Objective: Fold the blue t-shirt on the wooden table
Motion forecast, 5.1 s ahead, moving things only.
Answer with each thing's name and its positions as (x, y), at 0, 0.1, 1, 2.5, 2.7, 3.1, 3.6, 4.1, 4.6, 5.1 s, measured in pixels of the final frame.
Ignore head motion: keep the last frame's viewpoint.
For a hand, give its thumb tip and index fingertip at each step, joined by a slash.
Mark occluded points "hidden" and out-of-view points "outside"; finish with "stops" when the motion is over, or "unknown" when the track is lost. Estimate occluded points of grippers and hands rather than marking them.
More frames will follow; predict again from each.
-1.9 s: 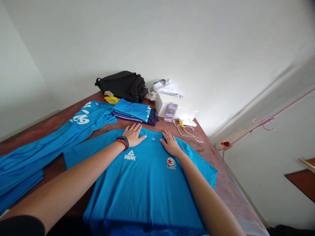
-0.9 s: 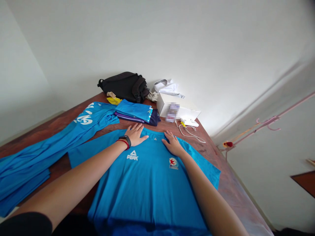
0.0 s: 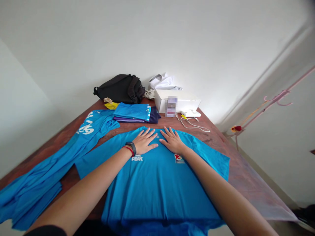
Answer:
blue t-shirt with PEAK logo and red star badge: (158, 184) (158, 184) (158, 184) (158, 184) (158, 184) (158, 184) (158, 184) (158, 184) (159, 189) (159, 192)
left hand: (158, 145)/(158, 134) (157, 144)/(157, 133) (159, 150)/(157, 137) (107, 179)/(114, 163) (97, 175)/(101, 159) (84, 203)/(86, 195) (92, 192)/(96, 177) (91, 188)/(96, 173) (95, 176)/(90, 175) (63, 206)/(77, 186)
right hand: (160, 140)/(160, 131) (161, 139)/(162, 130) (158, 149)/(159, 135) (187, 171)/(189, 157) (187, 172)/(189, 158) stops

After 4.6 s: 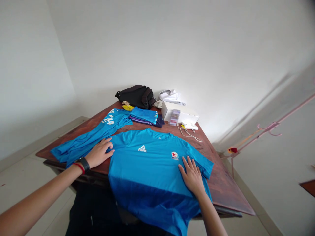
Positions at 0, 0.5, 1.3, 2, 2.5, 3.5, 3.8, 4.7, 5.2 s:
left hand: (115, 151)/(111, 150) (105, 156)/(108, 152) (120, 153)/(123, 150) (118, 152)/(117, 151) (115, 154)/(115, 152) (127, 134)/(125, 133) unknown

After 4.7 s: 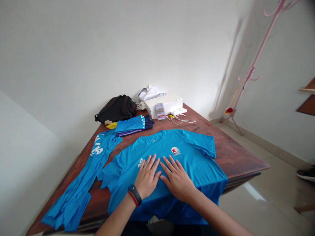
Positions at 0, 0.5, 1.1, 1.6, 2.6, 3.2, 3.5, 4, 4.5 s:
left hand: (160, 172)/(161, 159) (161, 173)/(162, 159) (162, 172)/(162, 159) (162, 173)/(162, 159) (167, 176)/(165, 161) (135, 157)/(136, 154) (126, 150)/(122, 149) (119, 154)/(116, 157) (117, 156)/(113, 158)
right hand: (162, 177)/(159, 163) (185, 166)/(183, 155) (214, 160)/(218, 165) (217, 159)/(220, 162) (174, 169)/(172, 155) unknown

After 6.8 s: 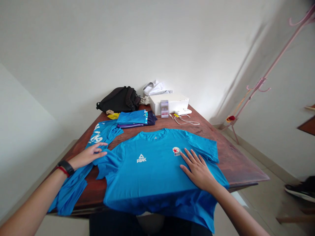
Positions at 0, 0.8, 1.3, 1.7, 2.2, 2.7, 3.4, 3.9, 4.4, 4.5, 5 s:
left hand: (108, 153)/(108, 145) (102, 157)/(101, 149) unknown

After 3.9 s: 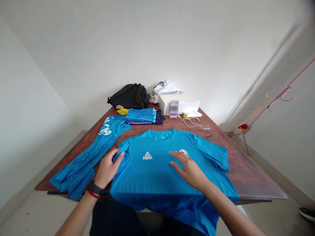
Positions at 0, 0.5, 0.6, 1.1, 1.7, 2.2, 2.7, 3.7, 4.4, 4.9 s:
left hand: (124, 153)/(124, 152) (131, 156)/(130, 152) (131, 157)/(131, 153) (132, 160)/(131, 157) (134, 164)/(134, 162) (136, 165)/(136, 155) (135, 164)/(135, 154) (134, 164)/(137, 153) (135, 166)/(139, 154) (130, 168)/(137, 152)
right hand: (172, 163)/(168, 154) (138, 144)/(137, 140) (139, 143)/(135, 141) (139, 149)/(133, 146) (137, 153)/(130, 151) (134, 156)/(129, 153) (135, 155)/(129, 153) (134, 154)/(130, 150) (136, 150)/(133, 147) (137, 148)/(134, 146)

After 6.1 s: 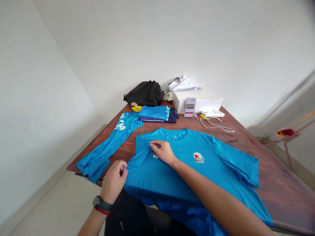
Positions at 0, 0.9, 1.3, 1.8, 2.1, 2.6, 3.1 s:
left hand: (125, 167)/(126, 167) (129, 166)/(136, 158) (127, 171)/(134, 161) (131, 165)/(133, 156) (130, 167)/(131, 156) (130, 165)/(133, 156) (129, 162)/(131, 154)
right hand: (150, 144)/(148, 144) (150, 143)/(148, 141) (149, 147)/(145, 139) (148, 149)/(143, 141) (148, 148)/(145, 137) (150, 146)/(144, 137) (150, 145)/(143, 139)

